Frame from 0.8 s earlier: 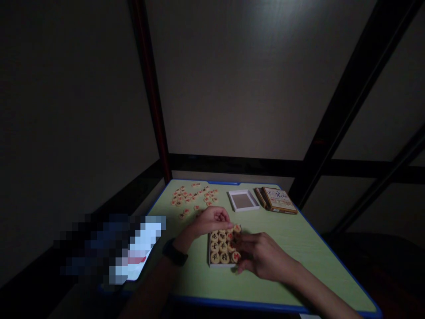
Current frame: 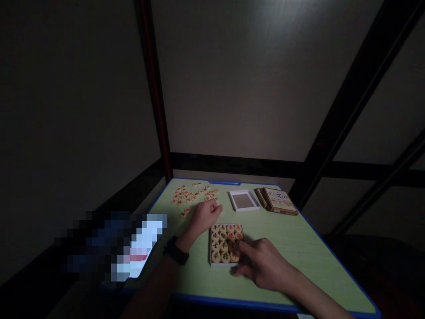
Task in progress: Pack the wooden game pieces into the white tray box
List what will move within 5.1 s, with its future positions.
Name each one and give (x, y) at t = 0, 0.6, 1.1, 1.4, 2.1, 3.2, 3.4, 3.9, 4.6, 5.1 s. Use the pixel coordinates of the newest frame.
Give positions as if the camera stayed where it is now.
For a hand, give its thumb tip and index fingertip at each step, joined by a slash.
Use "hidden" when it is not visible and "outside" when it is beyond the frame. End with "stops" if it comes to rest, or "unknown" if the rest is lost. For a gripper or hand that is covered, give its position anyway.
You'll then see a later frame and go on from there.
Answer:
round wooden game piece: hidden (218, 210) (219, 209) (229, 211) (243, 256) (244, 258) hidden hidden hidden hidden
round wooden game piece: hidden (208, 213) (208, 213) (214, 207) (216, 210) (242, 237) (248, 253) (247, 254) (246, 256) (244, 255)
left hand: (219, 207)/(213, 214) (204, 201)/(205, 203) (210, 215)/(211, 213) (215, 210)/(218, 209) (217, 213)/(218, 213) (237, 227)/(231, 223) (228, 214)/(224, 220) (222, 214)/(220, 221) (223, 216)/(221, 223) (223, 216)/(220, 225)
right hand: (235, 273)/(237, 258) (232, 220)/(223, 217) (222, 210)/(221, 213) (231, 214)/(224, 212) (242, 265)/(240, 257) (240, 246)/(238, 242) (246, 266)/(244, 255) (244, 271)/(239, 260) (250, 265)/(244, 260) (247, 270)/(241, 260)

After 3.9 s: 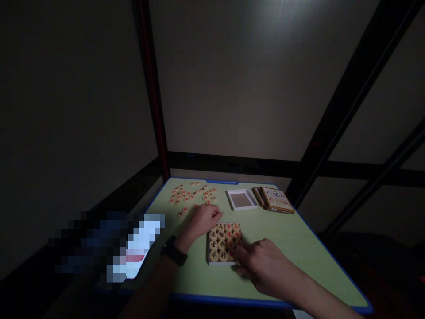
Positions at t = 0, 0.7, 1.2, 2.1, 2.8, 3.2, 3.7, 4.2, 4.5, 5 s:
white tray box: (226, 244) (226, 244) (226, 244) (226, 244) (226, 244) (226, 244) (227, 249) (233, 258) hidden hidden
printed box lid: (276, 199) (276, 199) (276, 199) (276, 199) (276, 199) (274, 193) (238, 232) (241, 239) stops
left hand: (220, 213)/(218, 220) (221, 215)/(219, 223) (221, 215)/(218, 224) (219, 212)/(216, 222) (215, 270)/(221, 218) (216, 276)/(217, 220) (222, 256)/(218, 211) (225, 267)/(225, 221) (229, 266)/(227, 223) (230, 267)/(228, 226)
right hand: (242, 269)/(237, 259) (248, 264)/(242, 258) (245, 268)/(239, 259) (239, 239)/(233, 221) (264, 203)/(268, 194) (264, 202)/(267, 191) (223, 233)/(228, 223) (235, 241)/(235, 238) (252, 235)/(246, 231) (251, 242)/(245, 232)

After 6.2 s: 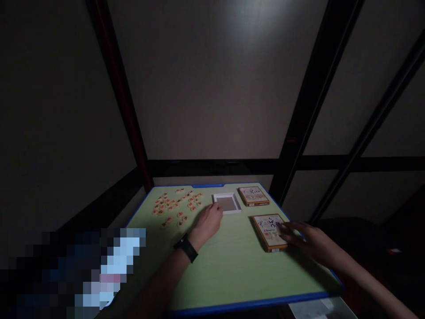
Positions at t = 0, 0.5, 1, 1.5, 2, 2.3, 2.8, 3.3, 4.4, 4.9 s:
white tray box: (226, 204) (218, 225) (212, 240) (212, 239) (212, 239) (210, 243) (209, 243) (213, 245) (221, 222) (220, 222)
printed box lid: (272, 231) (273, 225) (269, 223) (269, 223) (269, 223) (269, 223) (269, 223) (264, 213) (255, 198) (255, 198)
printed box lid: (253, 195) (253, 195) (227, 196) (205, 196) (198, 198) (207, 197) (209, 203) (211, 204) (218, 198) (217, 197)
left hand: (218, 215)/(221, 215) (207, 242)/(211, 244) (200, 265)/(202, 265) (181, 239)/(191, 237) (182, 229)/(189, 227) (198, 219)/(202, 217) (196, 219)/(202, 213) (217, 265)/(213, 256) (235, 232)/(221, 220) (199, 218)/(194, 216)
right hand: (282, 237)/(277, 228) (265, 239)/(261, 221) unknown

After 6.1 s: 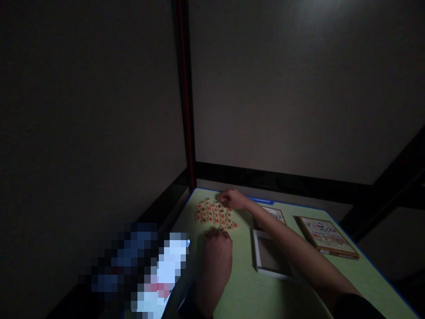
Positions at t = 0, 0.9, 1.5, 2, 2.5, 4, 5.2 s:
left hand: (223, 241)/(222, 240) (217, 234)/(217, 233) (219, 236)/(221, 234) (236, 243)/(237, 248) (238, 251)/(238, 255) (242, 257)/(240, 263) (243, 257)/(240, 264)
right hand: (226, 203)/(221, 207) (232, 232)/(234, 230) (243, 229)/(237, 229) unknown

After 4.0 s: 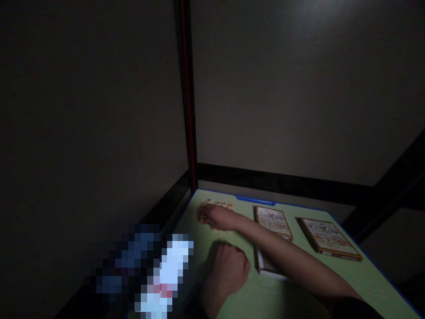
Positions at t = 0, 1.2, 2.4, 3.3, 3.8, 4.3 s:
round wooden game piece: hidden hidden (235, 210) (258, 238) (259, 240) (260, 241)
left hand: (244, 258)/(242, 264) (245, 258)/(242, 265) (237, 232)/(240, 233) (249, 233)/(250, 235) (252, 237)/(253, 237) (254, 239)/(254, 235)
right hand: (204, 221)/(202, 220) (208, 211)/(198, 211) (237, 212)/(228, 210) (260, 242)/(260, 239) stops

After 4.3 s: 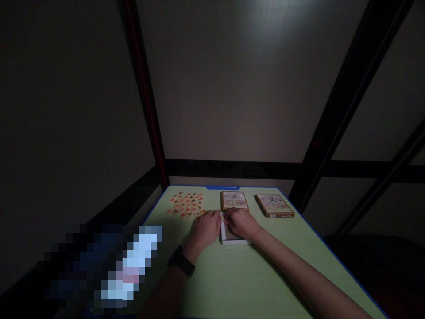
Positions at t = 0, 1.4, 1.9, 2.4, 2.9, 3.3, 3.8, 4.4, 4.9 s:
left hand: (219, 218)/(221, 215) (223, 205)/(225, 207) (225, 207)/(223, 205) (225, 212)/(220, 210) (216, 216)/(221, 208) (220, 221)/(226, 213) (221, 221)/(226, 213) (195, 202)/(201, 201) (169, 204)/(174, 204)
right hand: (226, 220)/(226, 218) (222, 214)/(218, 209) (224, 211)/(220, 207) (224, 214)/(220, 209) (228, 216)/(224, 212) (228, 219)/(223, 216) (228, 219)/(223, 213) (231, 221)/(223, 208) (240, 212)/(236, 211)

